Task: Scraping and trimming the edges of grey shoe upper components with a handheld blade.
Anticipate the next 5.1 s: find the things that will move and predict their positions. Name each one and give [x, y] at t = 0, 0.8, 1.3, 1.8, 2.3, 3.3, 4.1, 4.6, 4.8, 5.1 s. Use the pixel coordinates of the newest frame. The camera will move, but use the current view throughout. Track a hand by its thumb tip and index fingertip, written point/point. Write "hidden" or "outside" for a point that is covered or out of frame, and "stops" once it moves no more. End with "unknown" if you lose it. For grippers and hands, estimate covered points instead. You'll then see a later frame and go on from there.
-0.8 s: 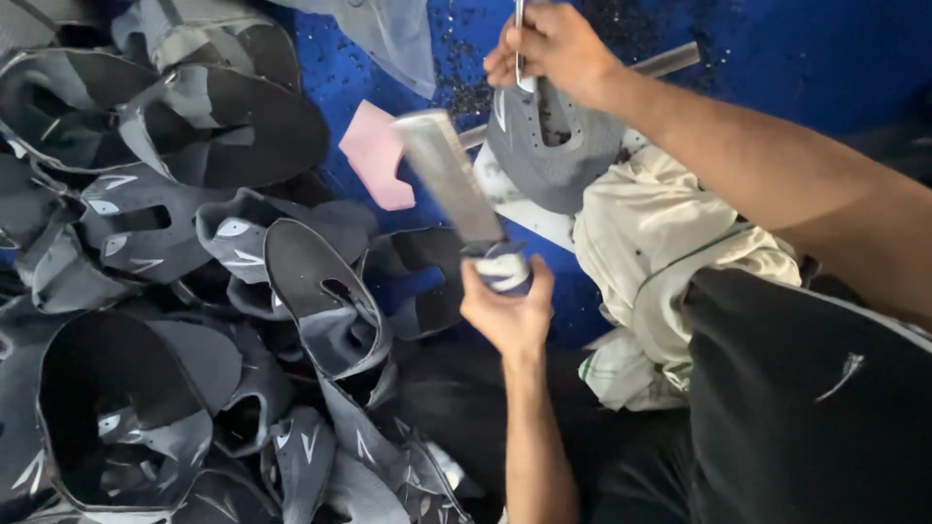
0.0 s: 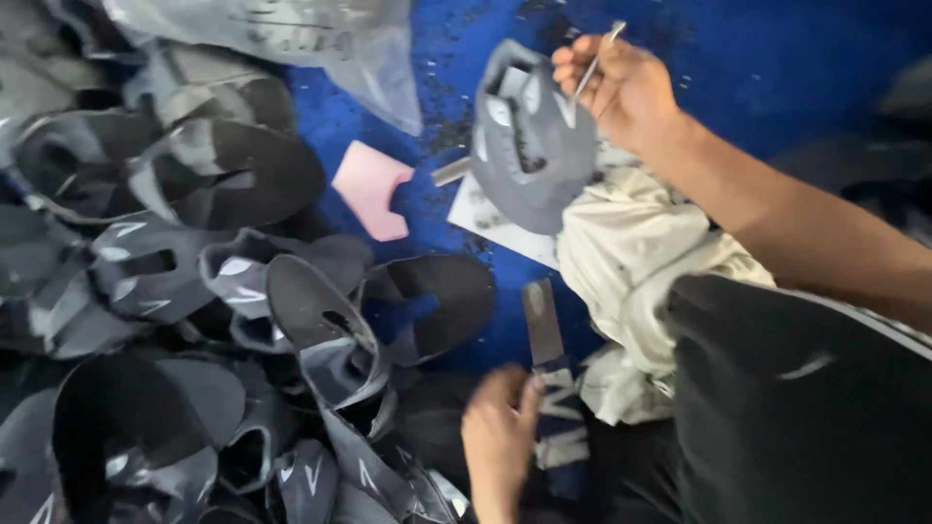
flat metal bar with wrapped handle: [550, 371] [550, 371] [550, 371] [550, 371] [550, 371] [541, 326] [533, 211] [340, 405] [466, 405] [457, 245]
thin metal punch: [594, 65] outside hidden hidden hidden [542, 125] [542, 115] [542, 109] [542, 134] [543, 79]
grey shoe upper: [532, 138] outside hidden hidden hidden hidden hidden hidden hidden hidden
grey shoe upper: hidden hidden [535, 230] [536, 201] [524, 131] stops
left hand: [538, 382]/[519, 374] [345, 304]/[370, 295] [589, 245]/[492, 210] [499, 212]/[487, 198] [494, 198]/[505, 162] [573, 364]/[521, 318] [565, 265]/[535, 257] [547, 334]/[493, 333] [559, 275]/[515, 269] [549, 287]/[516, 289]
right hand: [607, 42]/[583, 49] outside [600, 281]/[576, 242] [567, 212]/[573, 151] [609, 126]/[551, 91] [537, 129]/[535, 131] [556, 153]/[529, 153] [539, 120]/[534, 124] [545, 136]/[529, 136] [534, 86]/[530, 92]

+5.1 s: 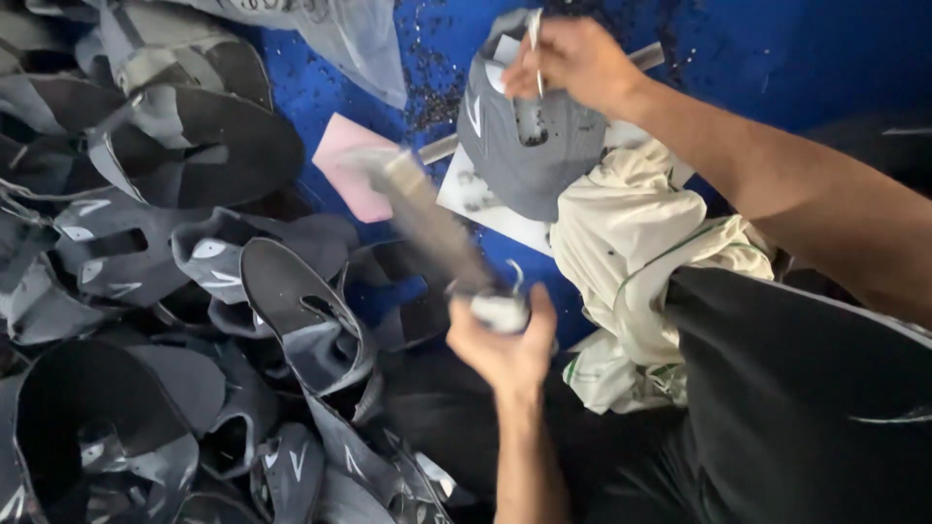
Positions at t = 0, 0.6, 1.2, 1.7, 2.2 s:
flat metal bar with wrapped handle: [440, 240] [390, 219] [318, 270] [483, 207] [406, 466]
thin metal punch: [536, 52] [532, 35] [532, 40] [512, 76] [493, 110]
left hand: [538, 285]/[504, 285] [534, 272]/[496, 278] [507, 265]/[466, 262] [540, 264]/[510, 260] [500, 334]/[460, 342]
right hand: [526, 60]/[521, 67] [524, 32]/[518, 36] [524, 17]/[515, 24] [519, 79]/[501, 77] [496, 126]/[492, 127]

